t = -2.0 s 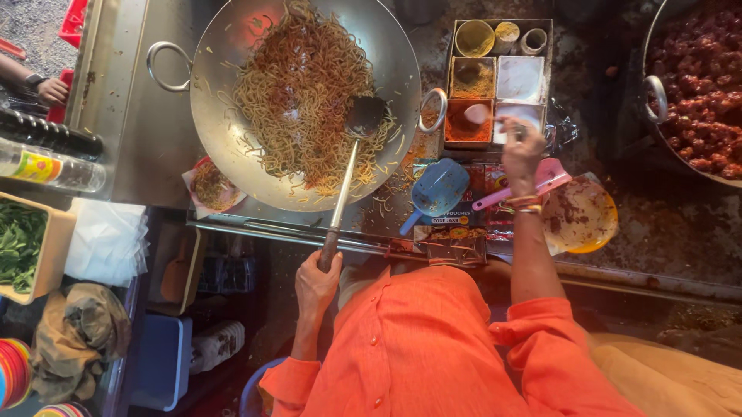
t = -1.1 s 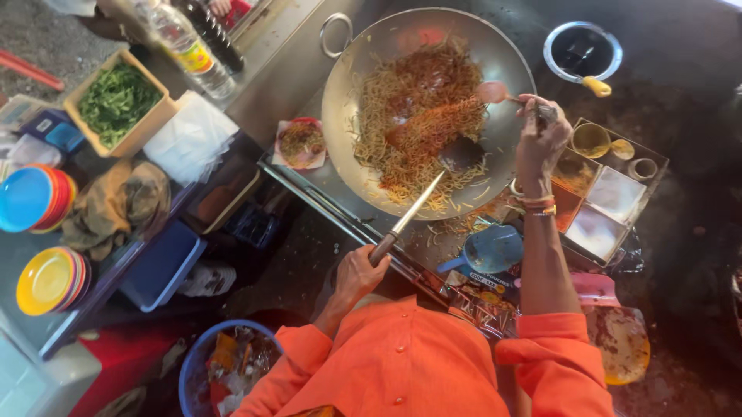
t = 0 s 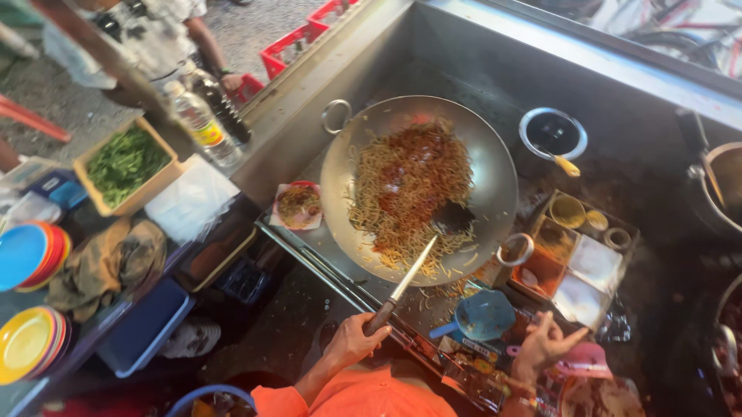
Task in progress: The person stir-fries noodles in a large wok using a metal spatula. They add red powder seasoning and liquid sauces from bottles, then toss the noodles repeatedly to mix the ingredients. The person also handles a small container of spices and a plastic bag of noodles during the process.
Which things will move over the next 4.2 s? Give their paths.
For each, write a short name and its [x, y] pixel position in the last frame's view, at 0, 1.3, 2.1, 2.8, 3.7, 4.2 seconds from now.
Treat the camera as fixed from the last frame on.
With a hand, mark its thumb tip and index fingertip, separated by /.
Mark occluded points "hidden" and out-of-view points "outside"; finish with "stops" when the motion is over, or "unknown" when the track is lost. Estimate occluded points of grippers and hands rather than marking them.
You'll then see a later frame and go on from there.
long-handled metal ladle spatula: [415, 268] [407, 242] stops
clear plastic bottle with yellow label: [203, 125] [214, 123] [400, 222] [495, 252] [503, 264] [459, 259]
dark soy sauce bottle: [218, 104] [218, 104] [218, 104] [218, 104] [247, 79] [251, 101]
left hand: [388, 327]/[383, 323] [221, 108]/[212, 108] [251, 128]/[225, 92] [241, 57]/[212, 13] [263, 68]/[235, 51] [272, 95]/[227, 76]
right hand: [547, 313]/[585, 324] [316, 257]/[327, 241] [383, 250]/[416, 243] [485, 253]/[498, 253] [479, 276]/[504, 277] [453, 274]/[478, 270]

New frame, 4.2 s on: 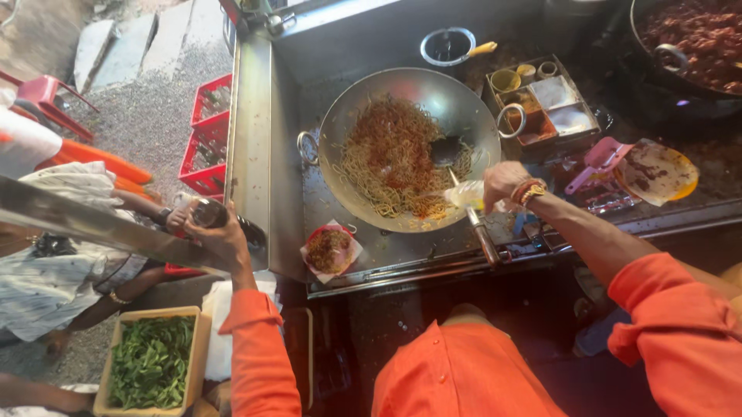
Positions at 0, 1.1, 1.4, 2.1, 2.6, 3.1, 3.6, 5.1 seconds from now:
clear plastic bottle with yellow label: [481, 193] [468, 185] [484, 191] [507, 197] [514, 204] [512, 209] [512, 211] [507, 218]
dark soy sauce bottle: [216, 220] [337, 181] [334, 196] [322, 196] [293, 179] [284, 172] [330, 188] [307, 198]
left hand: [231, 200]/[179, 216] [349, 193]/[326, 167] [344, 191]/[342, 182] [333, 183]/[328, 183] [303, 171]/[303, 162] [301, 164]/[296, 162] [342, 174]/[335, 169] [324, 200]/[310, 183]
right hand: [487, 206]/[499, 189] [476, 206]/[486, 191] [476, 207]/[487, 195] [489, 209]/[505, 196] [496, 214]/[511, 201] [495, 219]/[509, 207] [494, 221]/[508, 209] [489, 229]/[506, 216]

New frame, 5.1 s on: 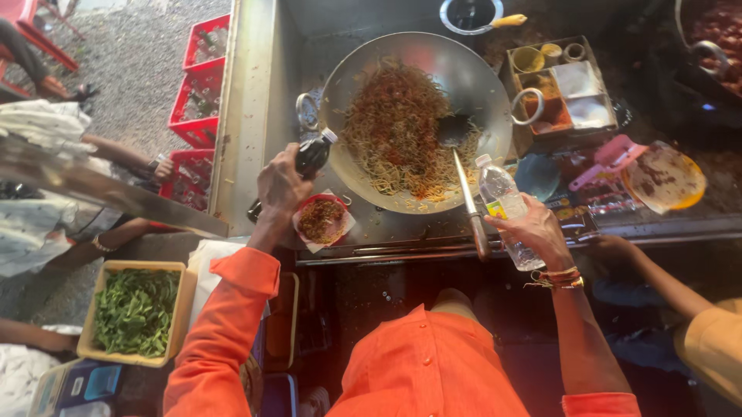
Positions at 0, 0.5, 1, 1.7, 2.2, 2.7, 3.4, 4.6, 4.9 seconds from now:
long-handled metal ladle spatula: [465, 185] [465, 185] [465, 185] [465, 185] [465, 185] [455, 184] [498, 166] [489, 188] [436, 137]
clear plastic bottle with yellow label: [507, 212] [307, 169] [191, 149] [197, 153] stops
dark soy sauce bottle: [294, 171] [197, 184] [179, 191] [160, 182] [181, 190] stops
left hand: [315, 172]/[301, 154] [214, 175]/[178, 170] [188, 182]/[154, 185] [168, 162]/[109, 163] [133, 197]/[73, 208] [56, 161]/[55, 159] [53, 158]/[24, 168] [56, 159]/outside [44, 149]/outside
right hand: [486, 219]/[506, 206] [304, 190]/[306, 154] [195, 173]/[192, 137] [208, 180]/[195, 132] [347, 209]/[352, 171] [456, 219]/[469, 214] [505, 185]/[511, 187] [496, 199]/[496, 196] [457, 173]/[452, 156]

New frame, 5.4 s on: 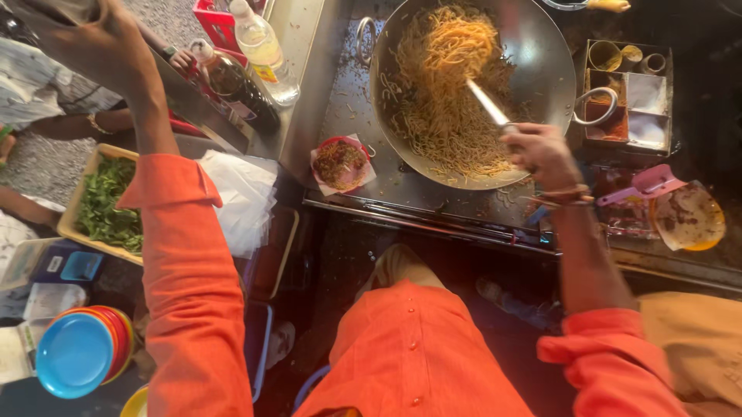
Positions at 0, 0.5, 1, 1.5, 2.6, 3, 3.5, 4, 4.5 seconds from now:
long-handled metal ladle spatula: [488, 104] [553, 121] [566, 188] [510, 200] [573, 192] [524, 131] [492, 107] [563, 132] [569, 130]
left hand: [97, 4]/[18, 7] [111, 14]/[35, 16] [95, 15]/[59, 33] [110, 9]/[60, 24] [102, 12]/[69, 19] [105, 7]/[67, 21] outside [112, 6]/[50, 14] [115, 12]/[46, 21]
right hand: [508, 141]/[504, 139] [559, 200]/[568, 169] [588, 204]/[591, 210] [537, 219]/[532, 219] [610, 241]/[621, 219] [561, 183]/[556, 159] [506, 156]/[505, 136] [558, 200]/[570, 163] [587, 173]/[602, 155]

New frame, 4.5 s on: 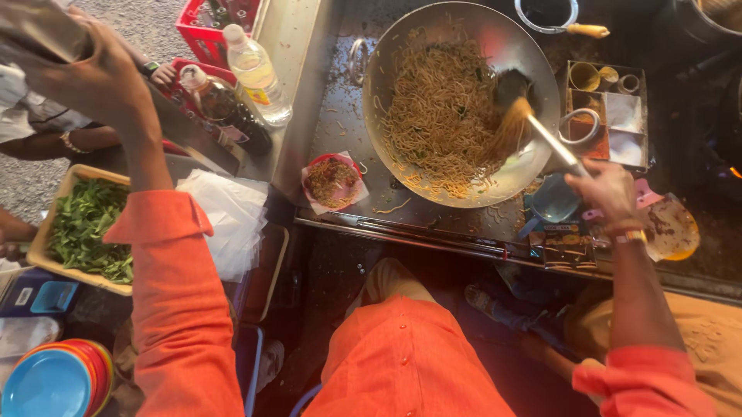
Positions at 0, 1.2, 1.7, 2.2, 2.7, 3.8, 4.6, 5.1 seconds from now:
long-handled metal ladle spatula: [548, 138] [515, 200] [522, 136] [480, 114] [471, 123] [545, 171] [568, 182] [524, 176]
large steel wok with noodles: [461, 104] [461, 104] [461, 104] [462, 88] [461, 99] stops
left hand: [85, 32]/[5, 45] [83, 30]/[12, 38] [299, 47]/[256, 10] [370, 52]/[354, 47] [366, 60]/[360, 60] [356, 58]/[355, 59] [364, 69]/[357, 67] [369, 79]/[353, 73]
right hand: [570, 180]/[582, 162] [550, 232]/[542, 221] [542, 191]/[547, 167] [504, 163]/[501, 149] [491, 164]/[488, 154] [575, 236]/[586, 207] [623, 201]/[616, 186] [573, 219]/[567, 198]

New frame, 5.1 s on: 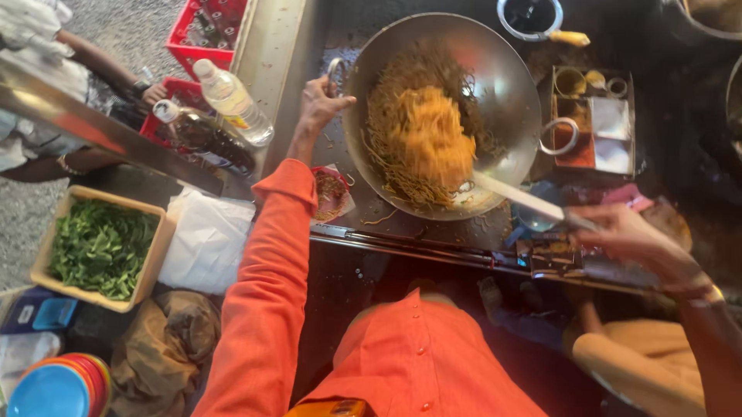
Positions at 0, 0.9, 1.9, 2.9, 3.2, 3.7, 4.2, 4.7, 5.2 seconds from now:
long-handled metal ladle spatula: [512, 193] [540, 201] [518, 120] [560, 167] [477, 77] [582, 145] [478, 160] [454, 140] [465, 148]
left hand: [353, 100]/[337, 95] [358, 101]/[336, 80] [344, 100]/[341, 99] [336, 93]/[318, 67] [342, 94]/[313, 64] [348, 94]/[316, 60] [342, 97]/[336, 84] [340, 93]/[334, 79] [341, 99]/[328, 75]
right hand: [562, 239]/[557, 216] [558, 223]/[557, 211] [546, 200]/[557, 166] [580, 221]/[591, 200] [522, 125]/[522, 108] [605, 156]/[603, 148] [533, 176]/[534, 167] [494, 185]/[495, 171] [499, 186]/[499, 173]

